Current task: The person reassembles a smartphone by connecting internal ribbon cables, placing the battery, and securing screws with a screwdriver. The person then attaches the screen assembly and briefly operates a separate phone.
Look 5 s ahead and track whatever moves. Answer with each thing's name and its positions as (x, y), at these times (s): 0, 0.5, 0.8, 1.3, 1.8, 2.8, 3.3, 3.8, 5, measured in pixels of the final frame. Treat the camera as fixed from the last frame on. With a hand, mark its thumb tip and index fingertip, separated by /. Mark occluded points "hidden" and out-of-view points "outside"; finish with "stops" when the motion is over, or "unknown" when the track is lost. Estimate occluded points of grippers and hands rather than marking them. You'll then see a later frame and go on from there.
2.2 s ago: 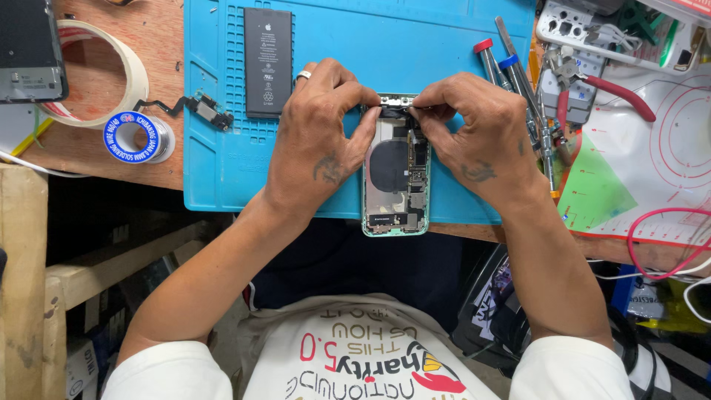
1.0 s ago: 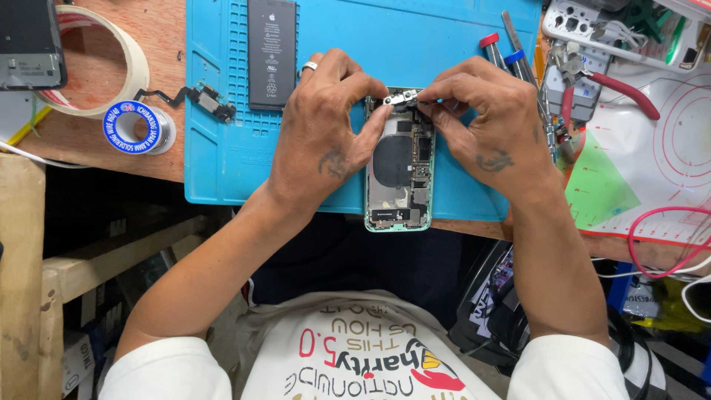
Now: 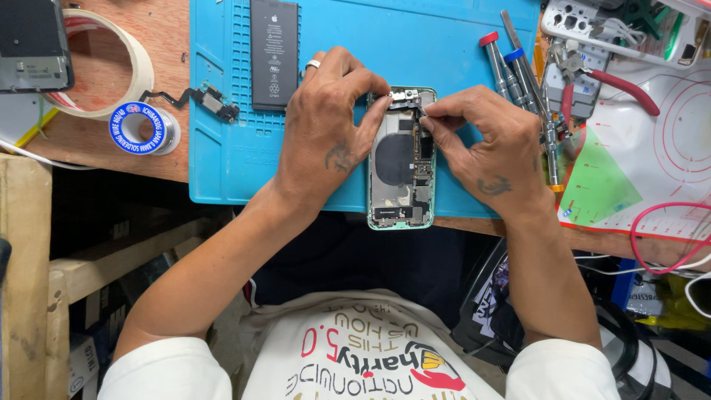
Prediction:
opened mint-green smartphone chassis: (401, 159) (402, 159) (401, 159) (400, 159) (400, 159) (402, 159) (403, 162) (389, 161) (423, 156)
front camera module with ribbon cables: (405, 102) (406, 102) (404, 100) (403, 102) (402, 103) (405, 101) (407, 102) (394, 98) (434, 89)
left hand: (390, 100)/(383, 96) (391, 98)/(383, 95) (388, 97)/(382, 95) (385, 99)/(379, 97) (384, 102)/(379, 99) (387, 101)/(381, 100) (389, 101)/(381, 101) (376, 97)/(363, 92) (414, 89)/(404, 83)
right hand: (426, 119)/(433, 107) (425, 120)/(431, 109) (426, 120)/(433, 109) (421, 124)/(431, 112) (424, 119)/(438, 106) (428, 121)/(444, 114) (428, 125)/(441, 111) (421, 115)/(434, 106) (454, 102)/(460, 91)

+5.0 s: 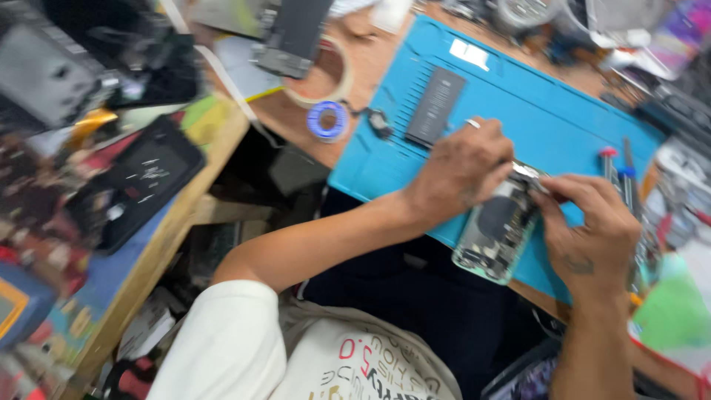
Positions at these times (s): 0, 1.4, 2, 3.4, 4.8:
right hand: (538, 191)/(546, 184) (526, 189)/(538, 184) (524, 185)/(536, 179) stops

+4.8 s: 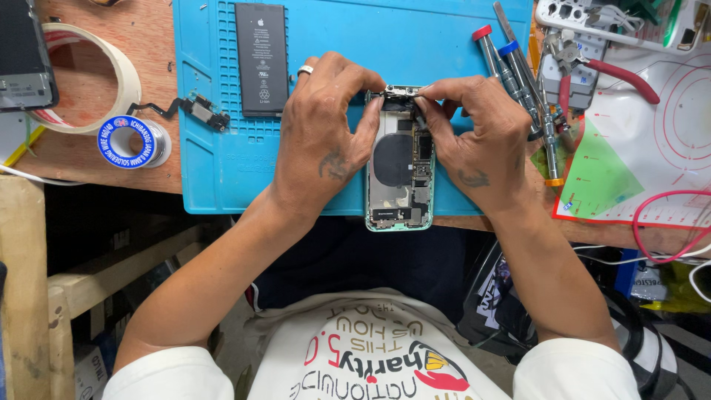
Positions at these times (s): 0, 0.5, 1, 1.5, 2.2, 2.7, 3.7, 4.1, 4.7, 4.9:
left hand: (380, 103)/(377, 94) (380, 101)/(376, 96) (386, 103)/(383, 94) (381, 106)/(375, 81) (363, 103)/(368, 75) (378, 103)/(370, 101) (380, 100)/(374, 88) (382, 103)/(371, 87) (380, 101)/(375, 89) (381, 101)/(375, 91)
right hand: (420, 99)/(428, 90) (417, 105)/(426, 96) (416, 104)/(427, 96) (419, 103)/(428, 92) (421, 105)/(426, 103) (414, 104)/(421, 92) (422, 107)/(427, 94) (421, 115)/(425, 102) (424, 120)/(431, 107) (425, 120)/(431, 108)

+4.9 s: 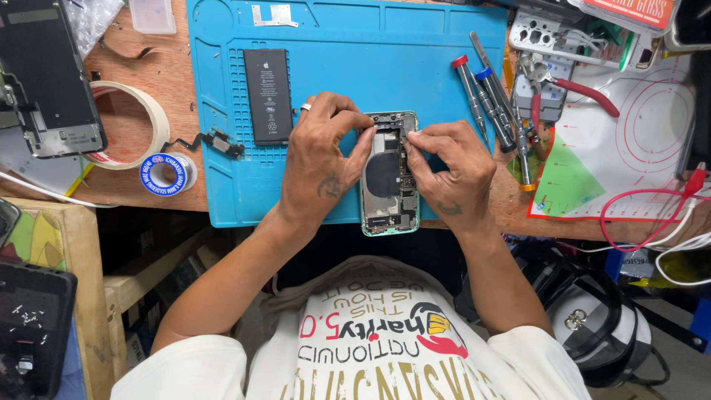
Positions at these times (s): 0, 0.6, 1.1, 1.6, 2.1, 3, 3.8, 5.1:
left hand: (371, 132)/(366, 124) (372, 128)/(364, 121) (373, 123)/(367, 112) (385, 141)/(384, 129) (389, 150)/(399, 136) (379, 153)/(395, 132) (379, 146)/(392, 129) (378, 155)/(390, 145)
right hand: (410, 146)/(414, 137) (401, 149)/(409, 136) (424, 148)/(426, 126) (426, 147)/(427, 137) (422, 153)/(417, 142) (423, 171)/(409, 148) (416, 180)/(404, 147) (431, 158)/(419, 142)

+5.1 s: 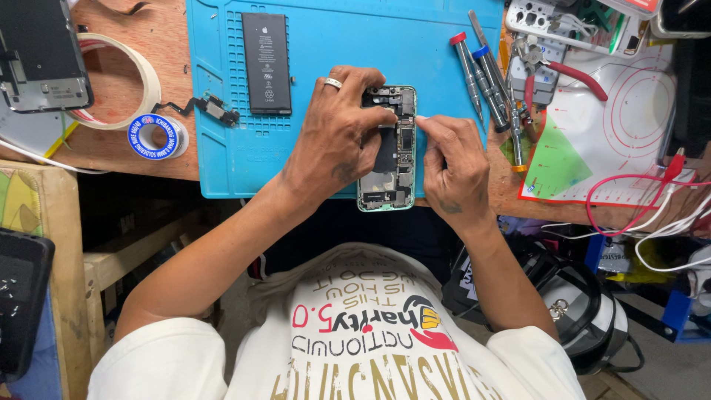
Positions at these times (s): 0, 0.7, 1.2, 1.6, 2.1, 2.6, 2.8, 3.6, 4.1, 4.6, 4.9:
left hand: (378, 132)/(391, 121) (377, 126)/(395, 109) (381, 103)/(383, 93) (383, 101)/(384, 93) (387, 105)/(394, 92) (387, 105)/(394, 92) (386, 106)/(392, 89) (386, 104)/(384, 100) stops
right hand: (430, 137)/(420, 118) (424, 143)/(408, 117) (424, 138)/(413, 114) (422, 138)/(411, 114) (424, 145)/(399, 112) (429, 147)/(403, 110) (432, 147)/(411, 109) (414, 124)/(422, 107) (406, 124)/(409, 105) (403, 126)/(402, 120) (412, 118)/(414, 109)

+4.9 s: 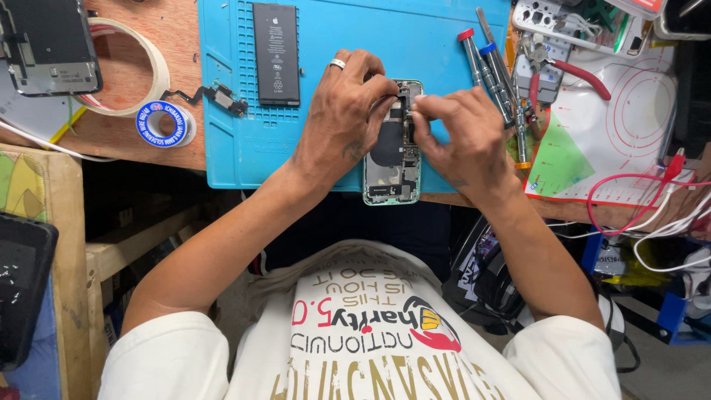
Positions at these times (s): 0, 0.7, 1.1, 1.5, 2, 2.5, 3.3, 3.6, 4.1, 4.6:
left hand: (393, 99)/(389, 95) (389, 93)/(387, 88) (392, 95)/(398, 91) (389, 104)/(403, 100) (392, 101)/(394, 94) stops

